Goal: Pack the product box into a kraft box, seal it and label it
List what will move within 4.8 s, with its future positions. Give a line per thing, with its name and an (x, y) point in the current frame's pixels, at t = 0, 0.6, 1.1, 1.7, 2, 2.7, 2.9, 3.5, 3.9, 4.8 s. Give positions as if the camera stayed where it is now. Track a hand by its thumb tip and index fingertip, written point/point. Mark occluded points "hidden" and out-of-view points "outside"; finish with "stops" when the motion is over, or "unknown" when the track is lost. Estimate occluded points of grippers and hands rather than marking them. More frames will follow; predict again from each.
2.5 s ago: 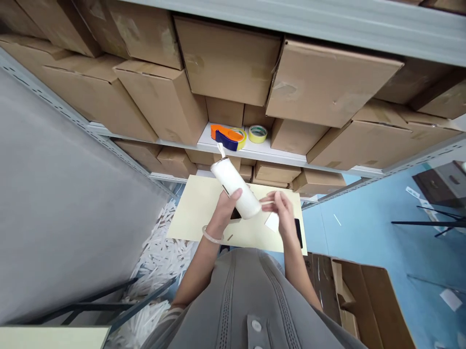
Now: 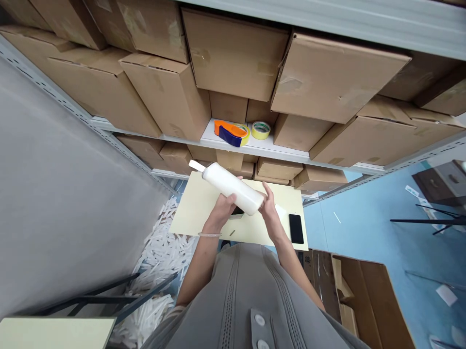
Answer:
white bottle with steel lid: (233, 188) (258, 214) (251, 201) (241, 195) (245, 194) (232, 202) (233, 200) (232, 208) (233, 209) (236, 209)
green and white product box: (237, 211) hidden hidden hidden (232, 204) (234, 209) (233, 209) (230, 201) stops
left hand: (236, 193)/(241, 179) (259, 218)/(259, 189) (245, 207)/(247, 191) (239, 201)/(237, 186) (239, 208)/(231, 193) (235, 212)/(233, 197) (235, 210)/(231, 196) (228, 207)/(230, 206) (229, 212)/(231, 208) (231, 212)/(231, 209)
right hand: (270, 199)/(264, 183) (256, 200)/(245, 208) (274, 209)/(274, 198) (248, 190)/(255, 181) (252, 194)/(258, 189) (236, 203)/(235, 199) (239, 201)/(241, 197) (232, 212)/(229, 209) (235, 207)/(228, 204) (242, 204)/(241, 199)

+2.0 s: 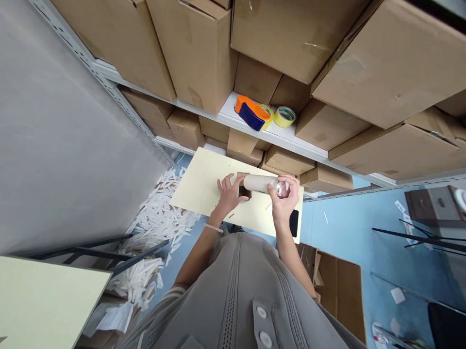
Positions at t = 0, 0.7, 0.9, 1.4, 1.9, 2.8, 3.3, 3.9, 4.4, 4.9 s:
white bottle with steel lid: (264, 184) (245, 189) (247, 187) (242, 195) (241, 195) (242, 196) (242, 197) (242, 196) hidden hidden
left hand: (247, 195)/(241, 179) (241, 198)/(241, 182) (240, 196)/(239, 181) (234, 192)/(236, 191) (234, 196)/(236, 193) (236, 197)/(236, 194) (234, 197)/(235, 195) (235, 192)/(238, 191) (238, 196)/(236, 186) (237, 196)/(240, 193)
right hand: (272, 185)/(278, 182) (248, 191)/(249, 187) (254, 189)/(256, 186) (242, 198)/(239, 195) (242, 194)/(236, 189) (249, 192)/(249, 186) (250, 190)/(248, 191) (248, 190)/(249, 188) (246, 194)/(248, 188) (253, 199)/(251, 190)

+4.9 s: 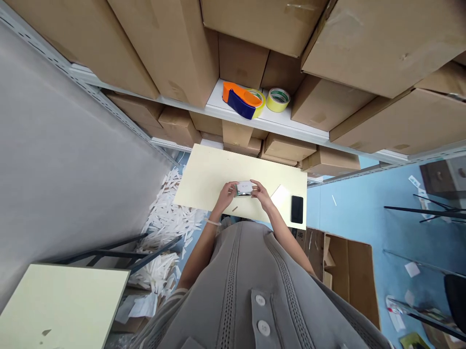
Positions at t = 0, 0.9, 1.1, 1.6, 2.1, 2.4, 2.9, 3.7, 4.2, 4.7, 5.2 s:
green and white product box: (245, 188) (243, 189) (238, 186) (199, 154) stops
left hand: (236, 190)/(239, 185) (240, 194)/(238, 185) (234, 190)/(233, 181) (194, 153)/(192, 147) (193, 153)/(191, 147) (159, 182)/(155, 176) (132, 328)/(118, 329) outside outside outside outside
right hand: (253, 191)/(250, 182) (249, 191)/(248, 188) (242, 189)/(240, 184) (203, 153)/(200, 151) (202, 152)/(201, 150) (224, 168)/(225, 164) (215, 199)/(213, 191) outside outside outside outside

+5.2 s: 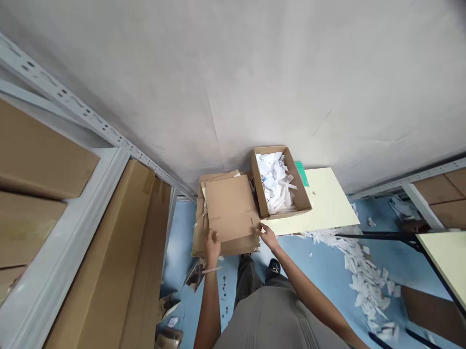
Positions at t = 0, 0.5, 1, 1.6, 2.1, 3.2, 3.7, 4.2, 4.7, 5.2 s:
kraft cardboard box: (232, 207) (226, 218) (282, 232) outside outside outside outside outside outside outside
left hand: (216, 235)/(213, 230) (197, 241)/(194, 236) (262, 276)/(247, 261) (457, 281)/(432, 264) outside outside outside outside outside outside
right hand: (256, 229)/(257, 226) (258, 237)/(258, 230) (337, 281)/(326, 260) outside outside outside outside outside outside outside

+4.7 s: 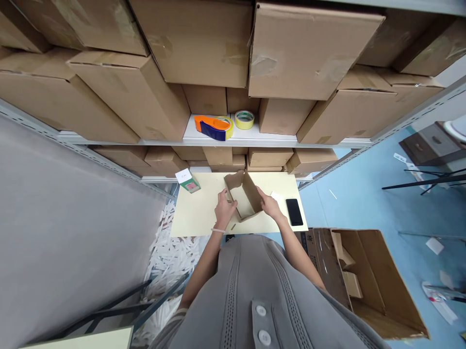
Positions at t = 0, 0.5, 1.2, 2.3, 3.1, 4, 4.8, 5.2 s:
kraft cardboard box: (244, 195) (244, 198) (242, 210) (241, 212) (245, 194) (244, 190) stops
left hand: (235, 201)/(227, 190) (229, 201)/(223, 190) (231, 201)/(222, 191) (229, 205)/(220, 192) (230, 206)/(223, 191) (241, 196)/(237, 192) (240, 201)/(237, 197) (239, 198)/(236, 200)
right hand: (265, 203)/(257, 187) (257, 187)/(251, 175) (261, 222)/(273, 216) (259, 228)/(264, 229) (264, 201)/(270, 194) (254, 197)/(263, 192) (267, 200)/(261, 191) (264, 195)/(260, 199)

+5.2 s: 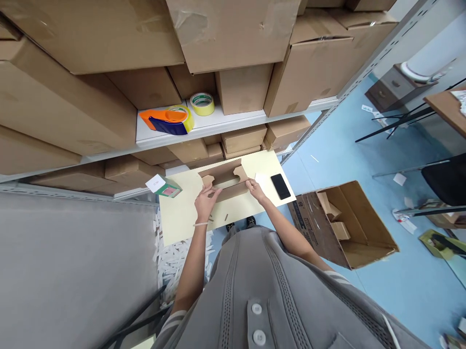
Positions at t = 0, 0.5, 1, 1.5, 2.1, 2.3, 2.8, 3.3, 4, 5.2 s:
orange and blue tape dispenser: (167, 120) (167, 120) (167, 120) (167, 120) (167, 120) (167, 120) (168, 122) (170, 123) (236, 168) (232, 174)
left hand: (220, 191)/(219, 193) (218, 184)/(216, 187) (222, 181)/(213, 166) (218, 177)/(222, 169) (234, 184)/(228, 171) (233, 183)/(228, 171) (232, 183)/(226, 171) (231, 183)/(225, 171) (231, 183)/(227, 174) (213, 176)/(214, 179)
right hand: (245, 181)/(243, 185) (243, 179)/(244, 183) (241, 179)/(242, 171) (241, 180)/(243, 173) (241, 180)/(242, 173) (242, 180)/(244, 173) (177, 124)/(174, 113) (159, 125)/(173, 124) (231, 156)/(246, 161) (229, 161)/(241, 170)

